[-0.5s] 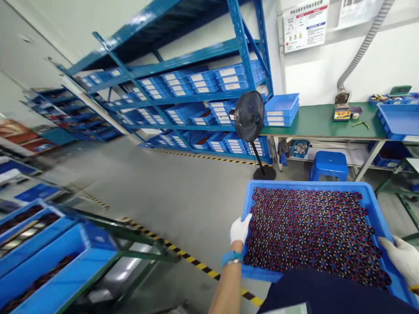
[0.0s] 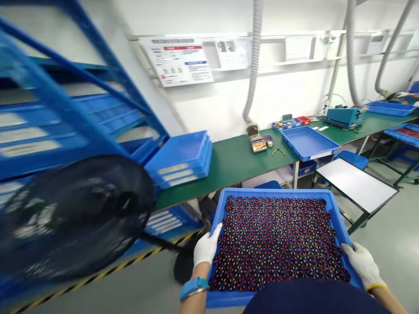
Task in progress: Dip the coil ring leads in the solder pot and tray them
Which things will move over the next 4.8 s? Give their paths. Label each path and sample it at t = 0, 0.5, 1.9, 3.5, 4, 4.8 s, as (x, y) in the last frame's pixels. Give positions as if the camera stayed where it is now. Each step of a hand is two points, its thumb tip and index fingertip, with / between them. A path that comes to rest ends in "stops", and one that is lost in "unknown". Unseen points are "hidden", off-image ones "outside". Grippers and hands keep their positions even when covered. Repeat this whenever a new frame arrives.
blue tray filled with coil rings: (278, 242) (272, 206) (237, 180) (223, 172) (220, 177) (215, 185)
left hand: (222, 225)/(220, 235) (230, 171)/(227, 177) (214, 175)/(213, 177) (256, 149)/(251, 150) unknown
right hand: (344, 241)/(344, 246) (307, 192)/(308, 198) (225, 178)/(224, 182) (276, 155)/(276, 157) (264, 145)/(266, 144) (263, 141)/(263, 138)

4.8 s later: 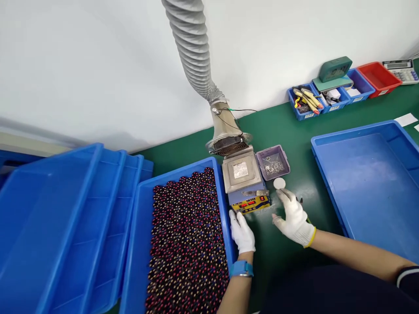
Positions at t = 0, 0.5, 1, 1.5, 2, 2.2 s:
flat metal solder scraper: (257, 193) (257, 171) (258, 152) (240, 150) stops
left hand: (238, 214)/(231, 209) (245, 209)/(227, 211) stops
right hand: (275, 213)/(276, 190) (265, 194)/(261, 195) (262, 147)/(260, 146) (251, 149)/(248, 150) (247, 149)/(247, 150) (246, 151)/(247, 151)

